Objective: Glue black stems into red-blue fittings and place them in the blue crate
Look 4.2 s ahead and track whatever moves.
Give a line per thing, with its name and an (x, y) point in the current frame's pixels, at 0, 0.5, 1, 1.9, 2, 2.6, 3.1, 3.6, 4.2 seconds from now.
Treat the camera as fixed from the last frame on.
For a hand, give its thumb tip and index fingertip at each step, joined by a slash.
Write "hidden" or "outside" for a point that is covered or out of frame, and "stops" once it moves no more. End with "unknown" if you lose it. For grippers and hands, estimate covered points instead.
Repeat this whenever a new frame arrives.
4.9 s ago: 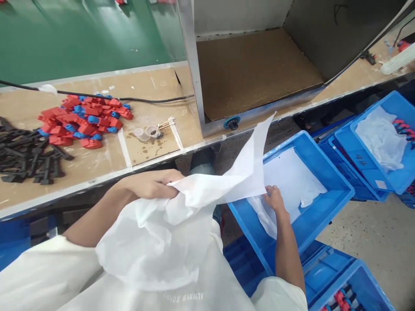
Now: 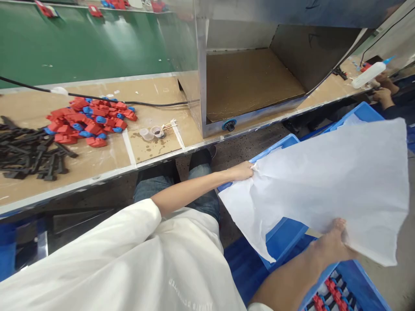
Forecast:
white liner sheet: (327, 186) (283, 188) (273, 191) (272, 187) (272, 186) (273, 188) (276, 188) (271, 193) (269, 198)
left hand: (249, 177)/(257, 180) (248, 187)/(251, 180) (244, 185)/(246, 178) (236, 189)/(244, 176) (236, 188)/(245, 176) (236, 187)/(243, 173) (263, 195)/(268, 188) (259, 194)/(262, 184) (261, 195)/(263, 185)

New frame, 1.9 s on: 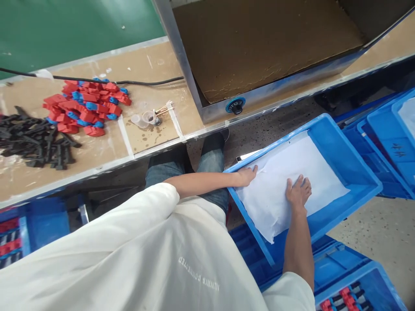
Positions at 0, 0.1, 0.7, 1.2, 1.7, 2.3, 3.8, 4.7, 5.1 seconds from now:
white liner sheet: (289, 181) (288, 180) (290, 182) (293, 183) (286, 186) (284, 192) (292, 177) (289, 184) (291, 182)
left hand: (246, 180)/(256, 166) (246, 179)/(257, 166) (246, 179)/(255, 163) (276, 190)/(283, 183) (273, 187)/(277, 176) (274, 188)/(278, 176) (260, 194)/(260, 189) (255, 187)/(262, 173) (252, 193)/(262, 175)
right hand: (290, 179)/(302, 175) (289, 179)/(303, 175) (281, 204)/(286, 190) (282, 177)/(291, 171) (301, 174)/(311, 170) (329, 167)/(336, 167) (300, 185)/(301, 186) (262, 216)/(266, 223) (265, 213)/(271, 220)

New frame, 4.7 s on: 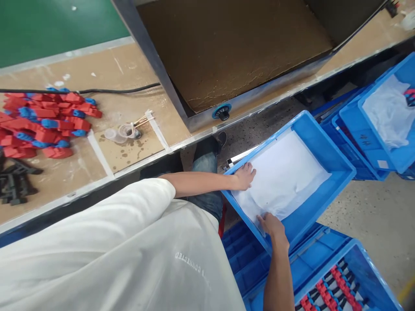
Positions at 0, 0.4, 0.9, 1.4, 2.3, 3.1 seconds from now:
white liner sheet: (280, 179) (281, 177) (283, 178) (282, 176) (281, 179) (274, 185)
left hand: (248, 185)/(254, 171) (246, 192)/(254, 173) (247, 191)/(254, 172) (253, 184)/(253, 181) (234, 192)/(238, 190) (258, 160)/(257, 145)
right hand: (257, 213)/(262, 218) (261, 209)/(266, 215) (255, 201)/(255, 199) (257, 202)/(255, 202) unknown

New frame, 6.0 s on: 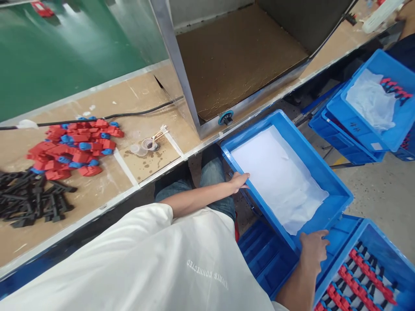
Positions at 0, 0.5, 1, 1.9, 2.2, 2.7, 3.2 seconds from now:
left hand: (251, 176)/(249, 175) (251, 181)/(249, 180) (248, 183)/(248, 182) (224, 189)/(222, 186) (201, 184)/(202, 185) (186, 183)/(186, 182) (189, 186)/(190, 185)

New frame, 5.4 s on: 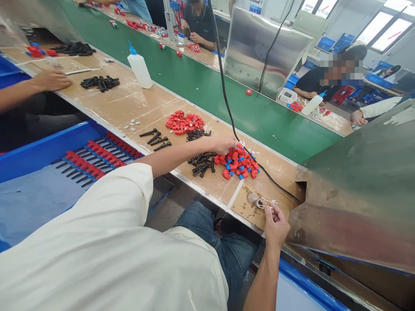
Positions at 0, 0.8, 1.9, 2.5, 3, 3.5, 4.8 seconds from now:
black plastic stem: hidden hidden hidden hidden (202, 129) hidden (235, 210)
red-blue fitting: (234, 149) (231, 168) hidden hidden hidden hidden hidden
left hand: (226, 152)/(234, 153) (226, 172)/(232, 167) (206, 129)/(209, 128) (207, 130)/(209, 133) (199, 129)/(201, 131) unknown
right hand: (268, 206)/(268, 204) (266, 201)/(266, 201) (261, 196)/(264, 198) (259, 195)/(262, 197) (259, 195)/(263, 198) (259, 196)/(262, 198) (265, 210)/(260, 210)

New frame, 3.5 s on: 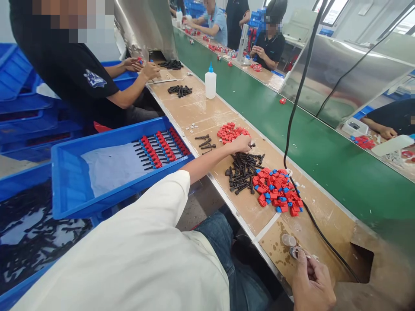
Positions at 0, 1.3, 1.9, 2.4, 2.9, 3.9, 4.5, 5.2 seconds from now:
wooden glue swab: (306, 254) (306, 273) (308, 266) (319, 273) (313, 285) (292, 276) (302, 277) outside
black plastic stem: hidden (269, 258) (268, 251) (278, 263) (284, 270) (279, 262) (280, 276) (280, 276)
right hand: (301, 251)/(300, 251) (302, 271)/(295, 266) (308, 269)/(302, 262) (324, 276)/(323, 272) (318, 287)/(321, 283) (290, 276)/(290, 271) (308, 287)/(305, 283) outside

